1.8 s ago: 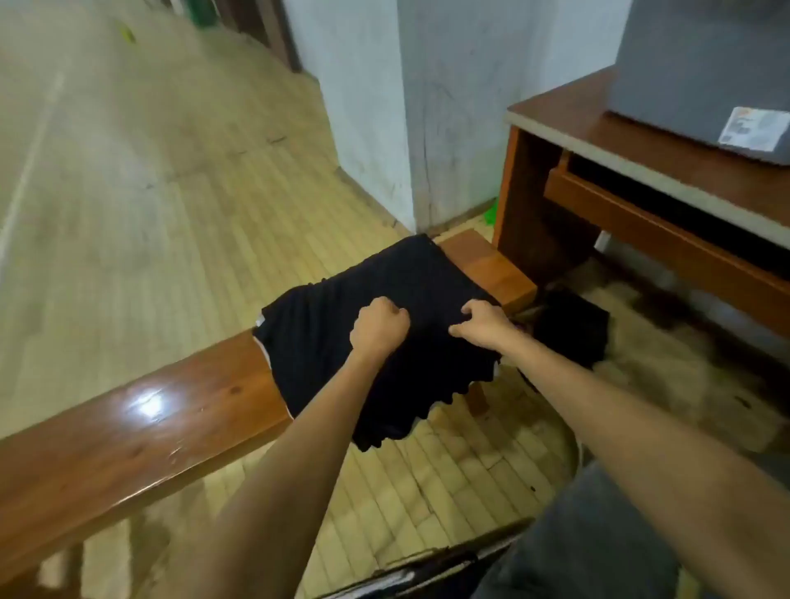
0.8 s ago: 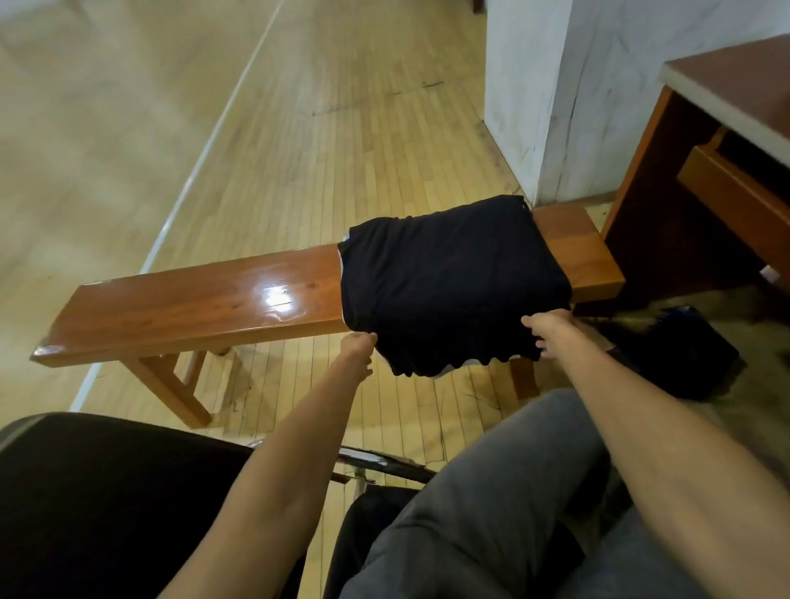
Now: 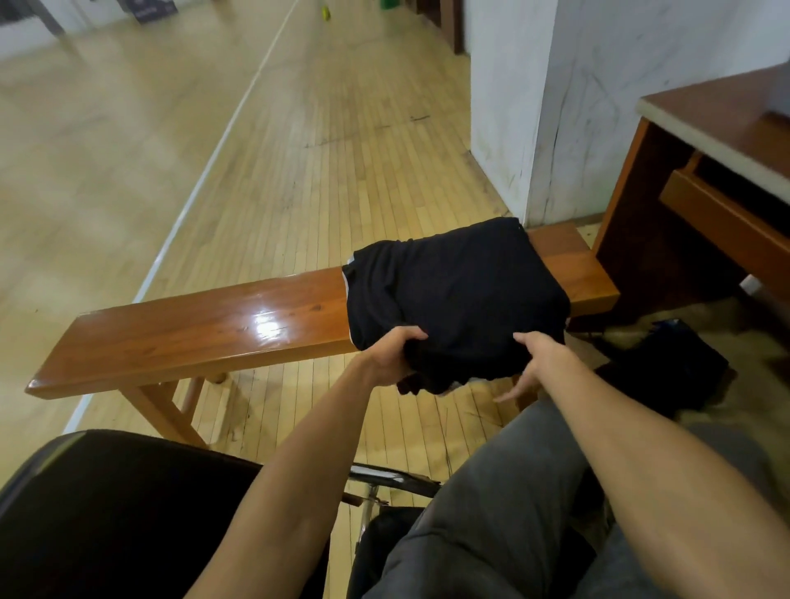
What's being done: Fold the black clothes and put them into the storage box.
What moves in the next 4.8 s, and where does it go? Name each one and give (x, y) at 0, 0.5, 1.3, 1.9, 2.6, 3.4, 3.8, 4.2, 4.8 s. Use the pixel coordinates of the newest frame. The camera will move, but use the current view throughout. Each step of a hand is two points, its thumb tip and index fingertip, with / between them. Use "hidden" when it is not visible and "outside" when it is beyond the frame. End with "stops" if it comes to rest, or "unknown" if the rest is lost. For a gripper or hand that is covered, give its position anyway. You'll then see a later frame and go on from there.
black sleeveless shirt: (457, 299) (473, 249) (649, 97) outside hidden hidden hidden hidden hidden
left hand: (432, 339)/(431, 344) (417, 227)/(416, 240) (589, 23)/(579, 34) outside unknown
right hand: (507, 336)/(518, 363) (539, 225)/(535, 224) outside outside unknown

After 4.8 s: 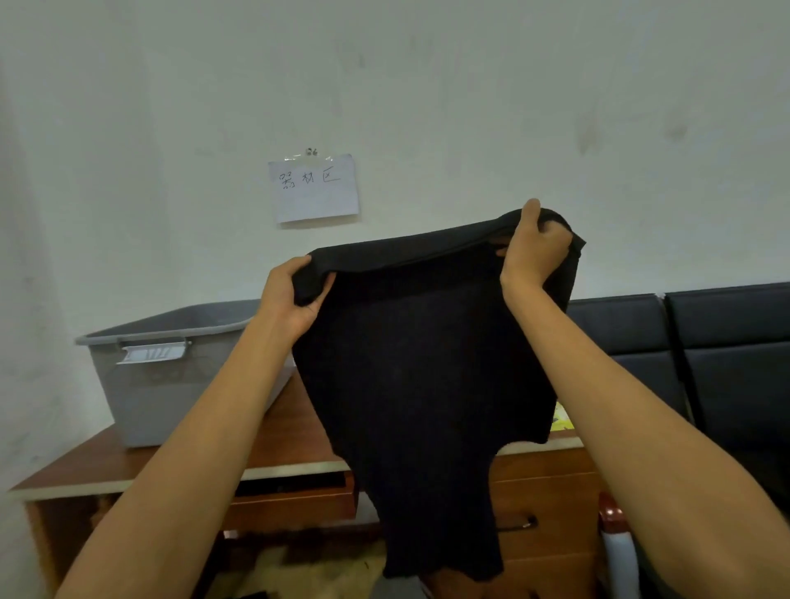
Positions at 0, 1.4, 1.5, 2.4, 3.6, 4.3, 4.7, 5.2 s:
black sleeveless shirt: (430, 377) (409, 404) (408, 410) (410, 422) stops
left hand: (316, 260)/(316, 257) (355, 348)/(354, 350) (356, 348)/(357, 356) (381, 374)/(365, 370) (383, 397)/(370, 390) (377, 405)/(374, 405) (380, 428)/(376, 421) (392, 487)/(376, 488)
right hand: (534, 204)/(520, 235) (446, 331)/(446, 339) (437, 341)/(439, 346) (436, 366)/(453, 354) (422, 386)/(435, 379) (451, 402)/(457, 388) (451, 412)/(462, 410) (445, 478)/(459, 488)

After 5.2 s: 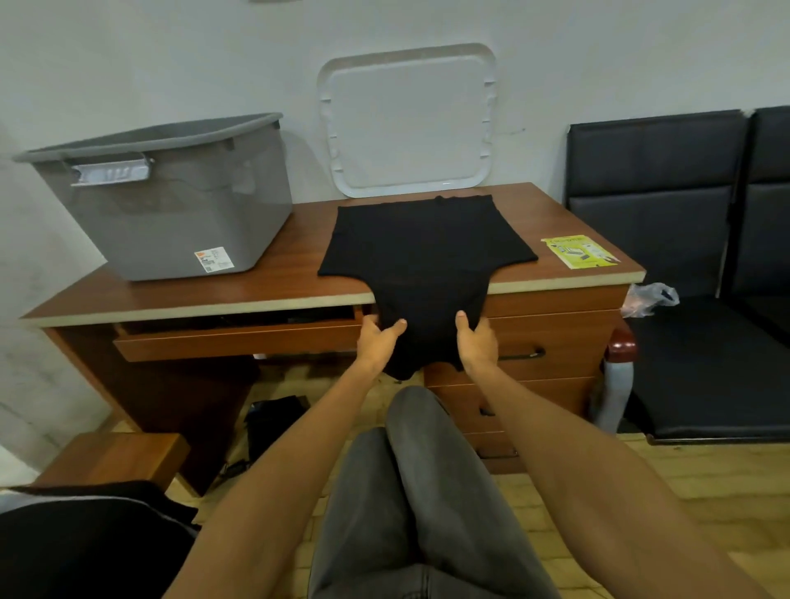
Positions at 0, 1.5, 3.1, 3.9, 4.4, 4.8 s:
black sleeveless shirt: (427, 259) (419, 235) (424, 234) (424, 228) (424, 232) (423, 225)
left hand: (404, 321)/(387, 322) (382, 203)/(378, 203) (409, 241)/(398, 231) (358, 263)/(329, 267) (322, 257)/(322, 258) (311, 223)/(314, 228)
right hand: (459, 314)/(472, 323) (453, 197)/(464, 194) (442, 234)/(455, 226) (501, 249)/(524, 249) (526, 224)/(527, 229) (539, 196)/(536, 197)

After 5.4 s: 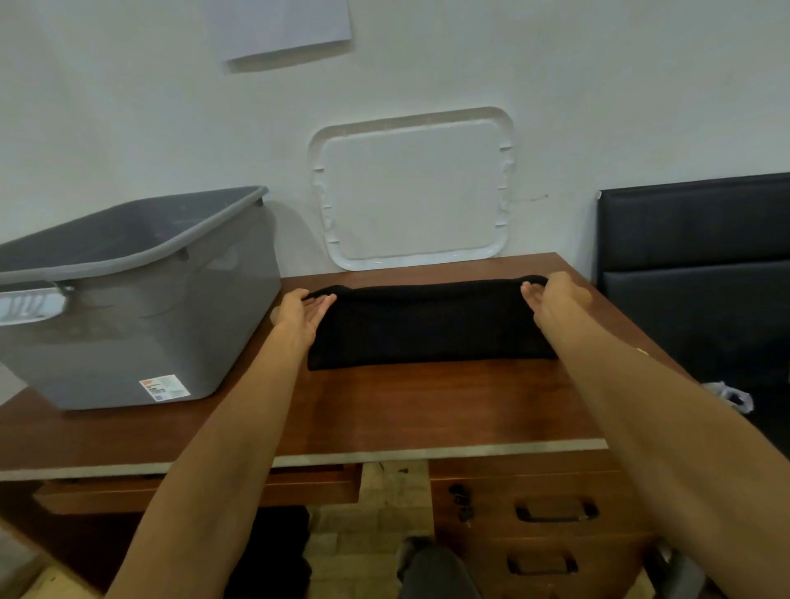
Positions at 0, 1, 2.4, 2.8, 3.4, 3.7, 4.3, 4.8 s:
black sleeveless shirt: (430, 324) (424, 321) (433, 355) (430, 354) (429, 361) (457, 336) (486, 345) (464, 340)
left hand: (314, 293)/(315, 297) (409, 308)/(404, 297) (309, 371)/(299, 380) (300, 354)/(292, 354) (365, 288)/(365, 293) (432, 267)/(430, 271) (485, 296)/(486, 295) (450, 319)/(438, 308)
right hand: (551, 283)/(544, 288) (431, 301)/(440, 295) (316, 429)/(320, 387) (341, 409)/(331, 395) (418, 342)/(408, 342) (488, 319)/(483, 317) (557, 334)/(551, 338) (491, 328)/(511, 321)

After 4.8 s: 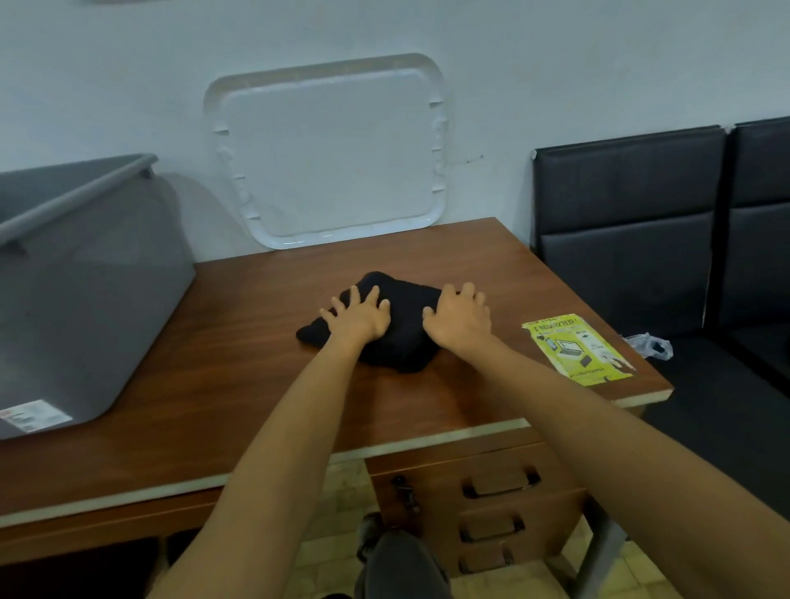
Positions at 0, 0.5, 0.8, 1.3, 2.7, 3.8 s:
black sleeveless shirt: (401, 321) (338, 338) (317, 339) (302, 349) (90, 62) (56, 264)
left hand: (384, 299)/(372, 287) (306, 339)/(275, 334) (281, 335)/(274, 338) (268, 342)/(267, 354) (12, 13)/(19, 36) outside/(7, 246)
right hand: (427, 307)/(448, 297) (363, 326)/(391, 319) (341, 335)/(354, 324) (328, 323)/(331, 327) outside/(147, 9) (63, 217)/(83, 226)

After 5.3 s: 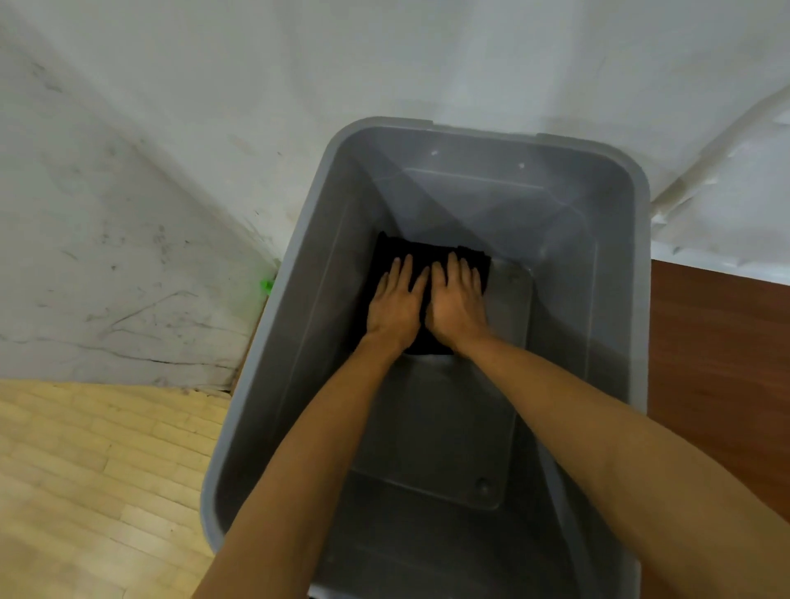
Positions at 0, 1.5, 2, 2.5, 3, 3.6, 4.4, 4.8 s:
black sleeveless shirt: (426, 296) (455, 334) (455, 334) (455, 334) (455, 334) hidden hidden hidden
left hand: (416, 304)/(422, 261) (430, 292)/(424, 256) (586, 348)/(562, 310) outside (710, 475)/(702, 428) (522, 595)/(519, 571) outside outside
right hand: (434, 306)/(442, 270) (443, 293)/(460, 249) (625, 360)/(622, 287) outside (745, 471)/(748, 423) (534, 584)/(538, 539) outside outside

